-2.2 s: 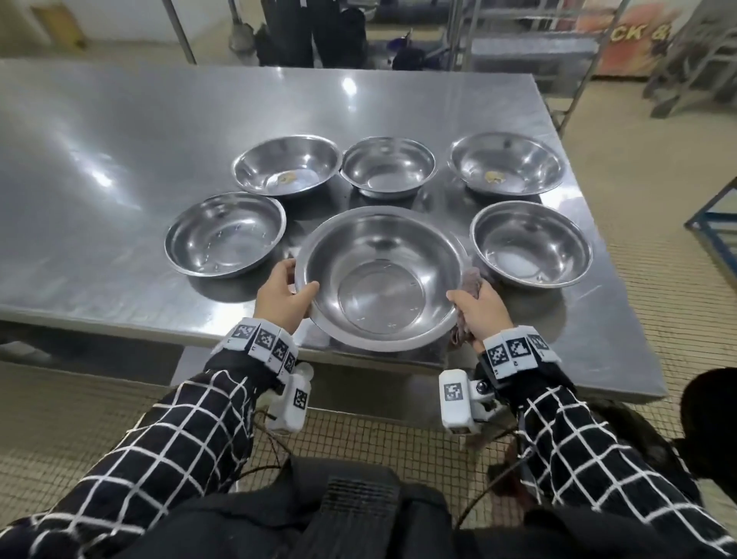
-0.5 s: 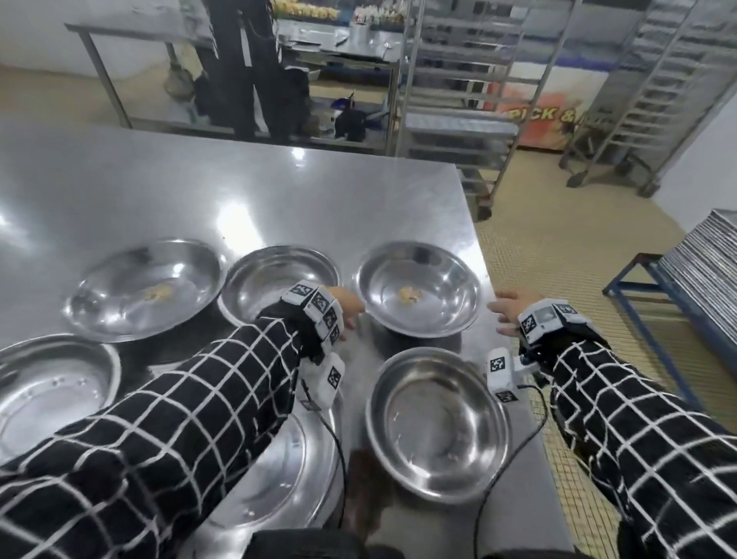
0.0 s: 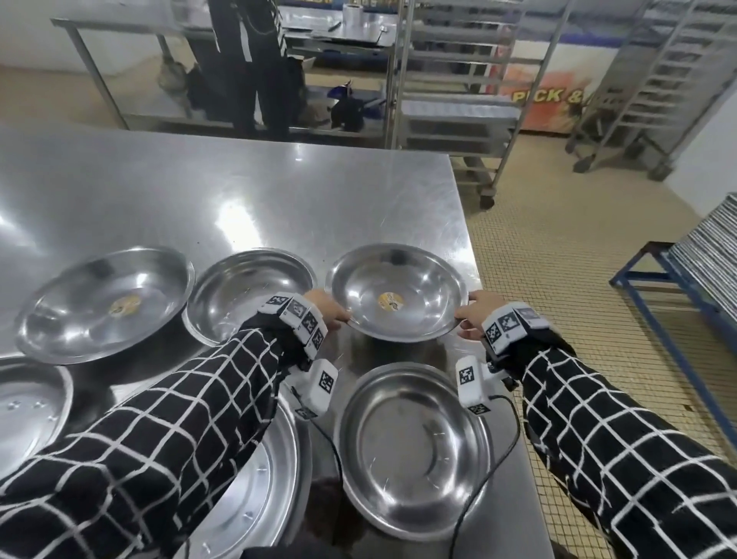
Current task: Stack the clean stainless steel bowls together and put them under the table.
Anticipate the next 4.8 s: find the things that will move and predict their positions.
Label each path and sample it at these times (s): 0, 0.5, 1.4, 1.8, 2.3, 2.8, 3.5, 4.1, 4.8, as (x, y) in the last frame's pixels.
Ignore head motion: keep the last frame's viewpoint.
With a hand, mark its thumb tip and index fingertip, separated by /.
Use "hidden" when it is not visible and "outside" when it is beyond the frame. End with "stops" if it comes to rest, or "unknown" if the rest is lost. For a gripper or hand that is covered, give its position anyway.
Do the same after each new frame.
wide steel bowl with sticker: (397, 293) (265, 335) (227, 451) (249, 460) (249, 460) (249, 460) (249, 460) hidden hidden
wide steel bowl with sticker: (106, 304) (106, 304) (106, 304) (106, 304) (110, 304) (101, 287) (130, 344) (211, 459) (233, 470)
left hand: (350, 313)/(340, 315) (134, 348)/(127, 386) (49, 495)/(12, 548) outside (5, 327)/outside (2, 299)/outside outside (47, 505)/(26, 540) (117, 358)/(112, 374)
right hand: (456, 318)/(458, 308) (351, 367)/(353, 373) (270, 475)/(290, 499) (161, 356)/(172, 362) (170, 275)/(182, 264) (161, 263)/(168, 258) (192, 304)/(211, 288) (281, 466)/(291, 463) (280, 333)/(292, 329)

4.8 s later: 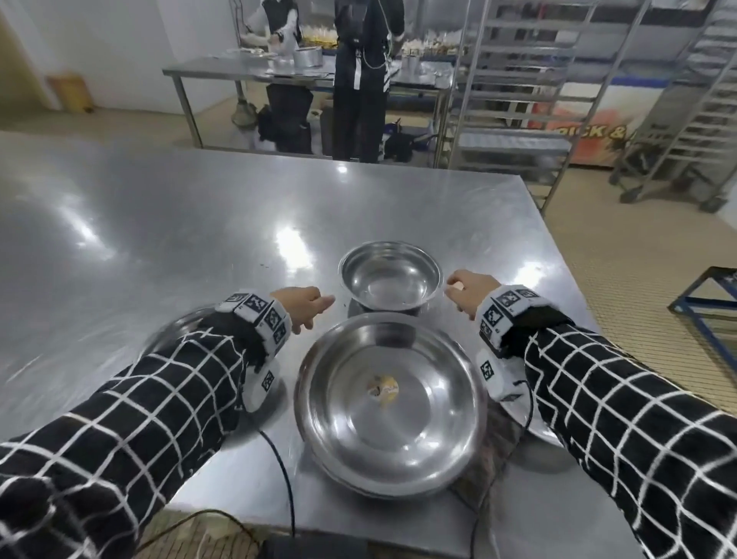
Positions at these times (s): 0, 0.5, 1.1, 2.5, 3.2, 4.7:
medium steel bowl: (390, 275) (389, 274) (398, 242) (383, 397) (391, 429) (391, 429)
medium steel bowl: (179, 332) (179, 332) (179, 332) (179, 332) (211, 358) (391, 364)
left hand: (333, 295)/(319, 311) (351, 277)/(341, 289) (353, 249)/(345, 260) (314, 390)/(290, 419) (140, 387)/(125, 399) (315, 355)/(309, 348)
right hand: (448, 285)/(450, 287) (428, 269)/(440, 281) (451, 250)/(454, 242) (445, 380)/(451, 367) (277, 317)/(281, 307) (468, 355)/(470, 333)

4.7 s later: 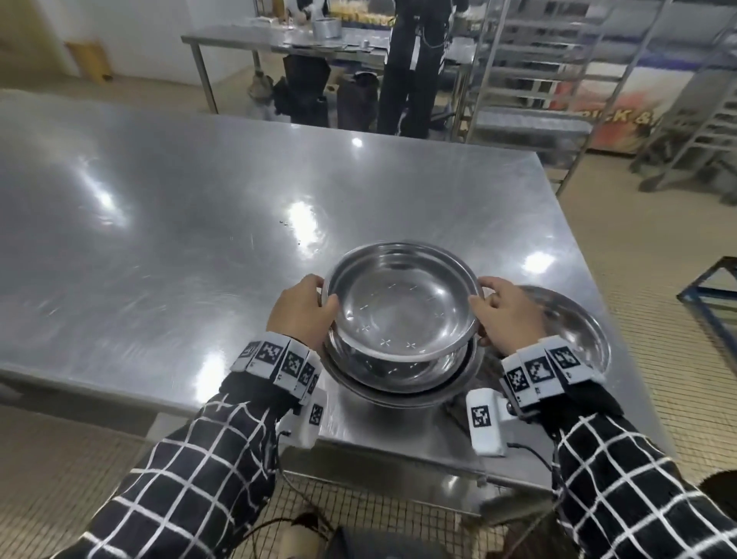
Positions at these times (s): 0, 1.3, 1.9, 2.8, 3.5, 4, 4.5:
large steel bowl: (401, 401) (401, 401) (401, 401) (401, 401) (387, 401) (382, 462) outside
medium steel bowl: (402, 302) (406, 343) (406, 343) (406, 343) hidden hidden hidden
small steel bowl: (567, 328) (567, 328) (554, 321) (455, 296) (396, 330) (386, 377) (359, 529)
left hand: (333, 291)/(328, 287) (525, 366)/(509, 378) (524, 347)/(492, 344) (391, 293)/(381, 286) (347, 342)/(319, 313) (336, 389)/(308, 376) (279, 543)/(243, 522)
right hand: (472, 296)/(475, 279) (630, 385)/(632, 382) (597, 350)/(605, 341) (511, 315)/(509, 303) (442, 349)/(482, 329) (448, 399)/(476, 384) (430, 553)/(458, 511)

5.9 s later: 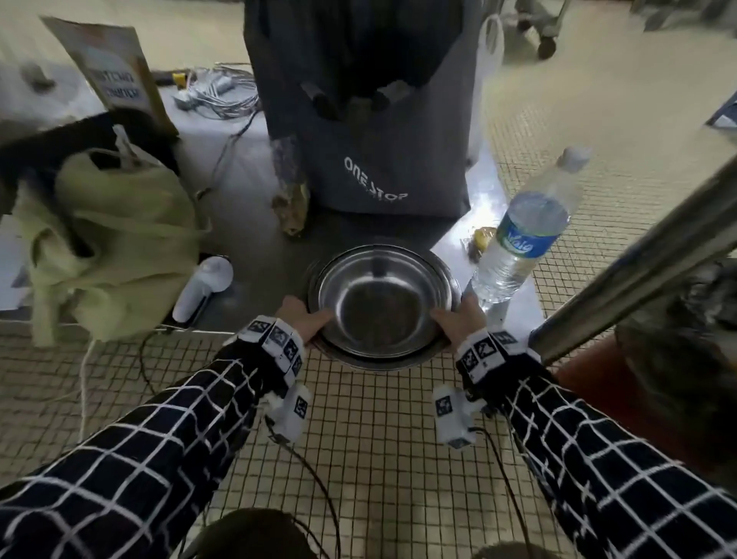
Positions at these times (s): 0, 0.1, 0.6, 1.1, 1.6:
large steel bowl: (380, 364) (383, 357) (380, 352) (383, 331) (385, 312)
small steel bowl: (381, 302) (386, 297) (385, 288) (388, 274) (389, 256)
left hand: (345, 312)/(310, 319) (348, 307)/(315, 312) (363, 330)/(331, 271) (359, 319)/(334, 265) (355, 295)/(335, 254)
right hand: (422, 312)/(449, 305) (424, 305)/(450, 299) (405, 327)/(426, 282) (412, 320)/(435, 276) (421, 293)/(439, 264)

